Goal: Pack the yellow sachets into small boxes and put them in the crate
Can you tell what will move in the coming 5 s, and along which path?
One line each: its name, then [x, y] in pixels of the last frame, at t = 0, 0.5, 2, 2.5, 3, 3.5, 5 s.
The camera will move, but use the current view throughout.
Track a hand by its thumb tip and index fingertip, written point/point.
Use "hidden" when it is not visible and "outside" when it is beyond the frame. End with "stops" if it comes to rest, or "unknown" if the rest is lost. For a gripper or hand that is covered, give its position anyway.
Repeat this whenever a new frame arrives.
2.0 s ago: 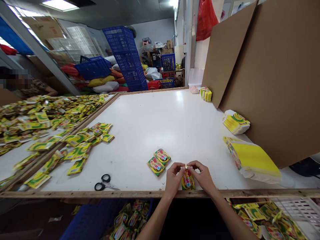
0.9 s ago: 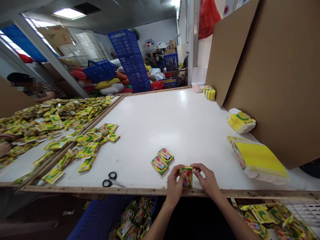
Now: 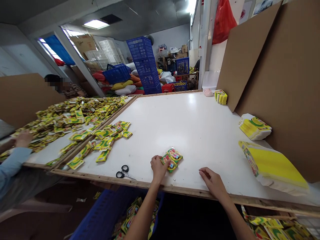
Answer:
small yellow box: [169, 163] [188, 176] [189, 176] [153, 184] hidden hidden hidden
small yellow box: [175, 155] [175, 155] [175, 155] [175, 155] [173, 157] [184, 172] [189, 175]
left hand: [168, 160]/[163, 157] [188, 173]/[186, 166] [188, 167]/[189, 165] [152, 175]/[153, 175] [166, 167]/[163, 162] [182, 170]/[183, 165] [187, 165]/[188, 165]
right hand: [201, 172]/[199, 173] [192, 172]/[190, 167] [191, 166]/[189, 166] [190, 166]/[188, 162] [176, 165]/[177, 157] [188, 169]/[187, 163] [191, 164]/[190, 166]

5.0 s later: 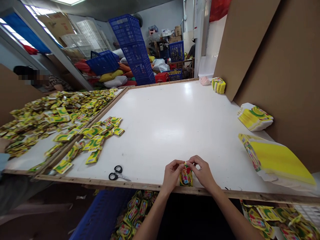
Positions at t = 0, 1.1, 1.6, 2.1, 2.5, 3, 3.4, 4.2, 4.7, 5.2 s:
small yellow box: hidden hidden [136, 136] [136, 136] [136, 136] [166, 147] [176, 149] stops
small yellow box: hidden hidden hidden hidden [123, 119] [141, 113] stops
small yellow box: hidden hidden [123, 122] [123, 122] [134, 121] [156, 112] [161, 112] stops
small yellow box: hidden hidden hidden hidden hidden [161, 132] [175, 135] stops
small yellow box: hidden hidden hidden hidden hidden hidden hidden [75, 152] [83, 143] [134, 136]
black-handled scissors: [118, 175] [118, 175] [118, 175] hidden hidden hidden [119, 172] [85, 176] [84, 167] [84, 167]
right hand: [188, 163]/[187, 165] [169, 139]/[172, 130] [159, 132]/[161, 125] [156, 133]/[158, 126] [153, 131]/[155, 123] [160, 120]/[159, 121] [186, 133]/[185, 132] [189, 142]/[188, 142] [185, 140]/[186, 136] [184, 131]/[185, 127]

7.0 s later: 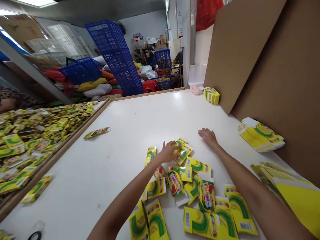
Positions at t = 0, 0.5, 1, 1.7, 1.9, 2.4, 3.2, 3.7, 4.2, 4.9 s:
small yellow box: [138, 223] [138, 223] [140, 213] [135, 206] [135, 208] [152, 224] [188, 239] [188, 235] [190, 239] outside
small yellow box: [180, 145] [180, 153] stops
small yellow box: [183, 154] [188, 160] stops
large stack of flat yellow box blanks: [293, 197] [293, 197] [293, 197] [279, 210] [282, 206] outside stops
left hand: [179, 153]/[180, 145] [141, 215]/[133, 200] [142, 233]/[131, 215] [139, 224]/[127, 208] [140, 227]/[127, 211] outside/[147, 233] outside/[181, 238] outside/[180, 235] outside outside
right hand: [198, 133]/[197, 132] [203, 166]/[200, 162] outside/[184, 234] [270, 216]/[279, 198] [275, 201]/[282, 190] [254, 232]/[247, 210] outside outside/[190, 232] outside outside/[195, 237]

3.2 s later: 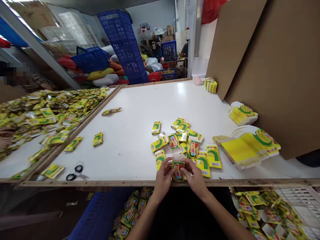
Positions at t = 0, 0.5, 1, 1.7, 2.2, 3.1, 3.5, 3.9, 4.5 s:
small yellow box: [178, 169] [178, 168] [179, 170] [160, 177] hidden hidden hidden hidden hidden
small yellow box: [160, 159] [160, 159] [160, 159] [160, 159] [160, 163] [169, 171] stops
left hand: [176, 169]/[173, 159] [176, 167]/[173, 158] [178, 164]/[179, 162] [155, 168]/[156, 165] [163, 165]/[156, 159] [166, 169]/[164, 159] [165, 166]/[163, 159] [164, 164]/[164, 160] [166, 166]/[167, 163]
right hand: [182, 168]/[181, 161] [182, 160]/[179, 157] [181, 163]/[179, 162] [185, 164]/[182, 159] [167, 169]/[163, 168] [171, 164]/[169, 161] [171, 161]/[168, 157] [169, 163]/[167, 162] [169, 165]/[167, 164]

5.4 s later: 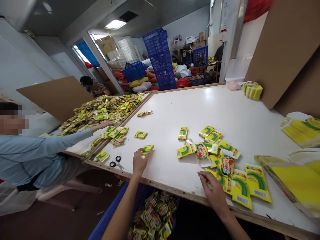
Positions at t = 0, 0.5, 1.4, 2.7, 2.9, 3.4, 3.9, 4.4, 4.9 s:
small yellow box: [146, 151] [194, 181] [195, 180] [194, 180] [194, 181] [167, 182] hidden hidden hidden
small yellow box: [186, 151] [186, 151] [186, 151] [186, 151] [186, 151] [186, 151] [189, 148] [191, 172] [193, 180]
left hand: [147, 154]/[145, 150] [189, 186]/[194, 173] [194, 175]/[190, 165] [193, 169]/[192, 169] [192, 170]/[192, 169] [166, 174]/[168, 173] [188, 159]/[185, 150] [193, 175]/[186, 162] [193, 174]/[193, 169]
right hand: [201, 177]/[198, 174] [203, 175]/[198, 172] [200, 174]/[199, 167] [196, 169]/[195, 168] [197, 171]/[195, 171] [201, 176]/[199, 170] [199, 176]/[195, 176] [200, 172]/[199, 165] [198, 172]/[194, 169]

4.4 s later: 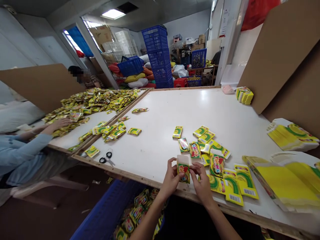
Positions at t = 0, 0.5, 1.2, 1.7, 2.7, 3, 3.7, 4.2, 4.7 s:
small yellow box: [183, 170] [185, 178] [186, 178] [183, 179] hidden hidden hidden hidden hidden
small yellow box: [217, 165] [217, 165] [217, 165] [217, 165] [185, 172] [182, 177] [183, 179] [183, 178] hidden
small yellow box: [216, 184] [216, 184] [216, 184] [216, 184] [216, 184] [216, 184] [216, 184] [216, 184] [208, 180]
left hand: [185, 173]/[179, 160] [185, 172]/[185, 168] [186, 167]/[186, 167] [180, 170]/[181, 169] [184, 175]/[181, 162] [182, 178]/[181, 167] [182, 169]/[182, 166] [183, 168]/[184, 167] [145, 174]/[141, 164]
right hand: [192, 171]/[191, 164] [190, 170]/[186, 168] [189, 168]/[187, 168] [194, 173]/[191, 168] [189, 175]/[192, 166] [187, 176]/[185, 171] [186, 170]/[185, 169] [186, 170]/[184, 170] [204, 184]/[204, 171]

